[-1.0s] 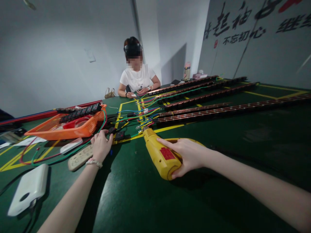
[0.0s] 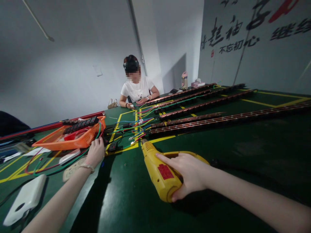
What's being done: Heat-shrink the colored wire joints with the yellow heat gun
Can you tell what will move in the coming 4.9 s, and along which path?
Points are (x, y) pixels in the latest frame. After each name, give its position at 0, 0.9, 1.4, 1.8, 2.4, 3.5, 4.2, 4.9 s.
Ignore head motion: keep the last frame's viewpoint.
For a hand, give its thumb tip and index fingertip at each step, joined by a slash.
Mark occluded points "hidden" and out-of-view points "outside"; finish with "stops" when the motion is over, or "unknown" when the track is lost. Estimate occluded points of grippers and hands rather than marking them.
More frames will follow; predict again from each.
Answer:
yellow heat gun: (160, 172) (161, 172) (165, 172) (165, 172) (164, 177) (165, 180) (144, 189) (139, 192)
black connector with yellow wire: (112, 147) (119, 154) (119, 154) (121, 153) (119, 157) stops
black connector with green wire: (105, 140) (114, 138) stops
left hand: (103, 145)/(102, 138) (120, 160)/(121, 147) (120, 162)/(122, 146) (119, 159)/(117, 145) (119, 162)/(121, 151) (120, 159)/(123, 149) stops
right hand: (173, 203)/(156, 153) (174, 202)/(158, 153) (180, 204)/(160, 151) (179, 204)/(161, 151) (180, 215)/(158, 156) (162, 168)/(150, 151) (145, 162)/(144, 165) (145, 165)/(145, 165)

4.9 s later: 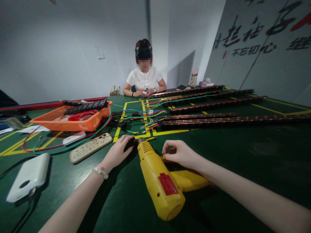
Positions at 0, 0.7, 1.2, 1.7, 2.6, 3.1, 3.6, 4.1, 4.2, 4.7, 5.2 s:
yellow heat gun: (159, 181) (167, 180) (183, 176) (182, 175) (157, 182) (172, 178) (177, 176) (159, 180) stops
right hand: (164, 156)/(164, 156) (172, 160)/(160, 152) (186, 161)/(171, 143) (186, 160)/(170, 143) (161, 168)/(149, 149) (171, 159)/(161, 145) (174, 157)/(166, 144) (158, 163)/(150, 148) (158, 163)/(151, 148) (166, 162)/(151, 148) (165, 161)/(152, 149)

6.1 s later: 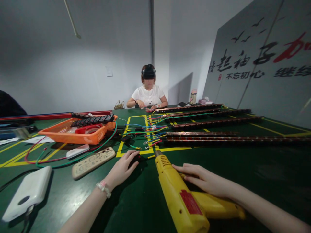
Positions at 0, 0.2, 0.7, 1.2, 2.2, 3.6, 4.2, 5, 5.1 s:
yellow heat gun: (180, 196) (181, 196) (179, 195) (162, 193) (174, 191) (167, 191) (159, 195) stops
right hand: (184, 176)/(172, 166) (185, 176)/(173, 165) (184, 176)/(171, 165) (169, 179)/(157, 165) (182, 177)/(169, 164) (174, 177)/(163, 163) (167, 179)/(155, 165) (166, 179)/(157, 174) (166, 180)/(157, 175)

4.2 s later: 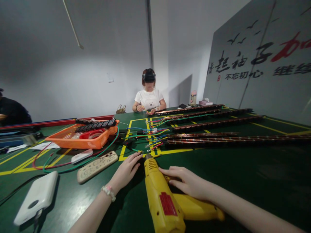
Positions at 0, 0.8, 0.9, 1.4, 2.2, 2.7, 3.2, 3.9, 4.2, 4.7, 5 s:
yellow heat gun: (161, 197) (161, 198) (162, 198) (164, 199) (182, 196) (182, 196) (173, 203) (162, 202) (163, 202) (176, 201) (177, 199)
right hand: (169, 181)/(157, 167) (168, 182)/(159, 177) (168, 182)/(159, 177) (170, 181)/(163, 180) (184, 178)/(175, 173) (184, 178)/(178, 176) (177, 183)/(170, 184) (169, 182)/(160, 180) (169, 182)/(162, 181) (178, 180)/(172, 179) (178, 179)/(172, 178)

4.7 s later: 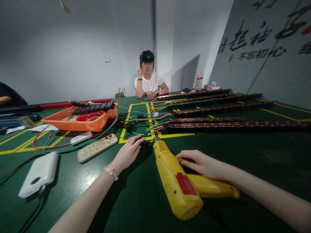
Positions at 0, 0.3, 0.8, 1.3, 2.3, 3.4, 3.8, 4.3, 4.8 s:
yellow heat gun: (176, 181) (178, 180) (165, 180) (158, 179) (177, 170) (156, 173) (160, 174) (175, 172) (175, 172)
right hand: (180, 163)/(173, 161) (180, 162)/(173, 160) (172, 162)/(165, 161) (166, 163)/(160, 163) (183, 159)/(177, 157) (165, 164)/(158, 163) (167, 163)/(161, 163) (180, 160)/(175, 162) (181, 160)/(174, 160)

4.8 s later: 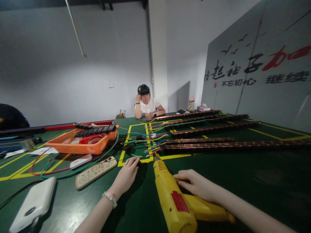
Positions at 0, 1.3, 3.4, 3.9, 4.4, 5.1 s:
black connector with yellow wire: (136, 164) (132, 160) (132, 147) stops
black and copper strip with colored wires: (232, 146) (232, 146) (221, 147) (215, 147) (225, 149) (230, 152)
left hand: (136, 166)/(141, 157) (137, 165)/(138, 160) (155, 150)/(154, 154) (152, 154)/(155, 154) (150, 157)/(155, 155) (152, 157)/(156, 156)
right hand: (177, 182)/(171, 184) (175, 178)/(169, 177) unknown

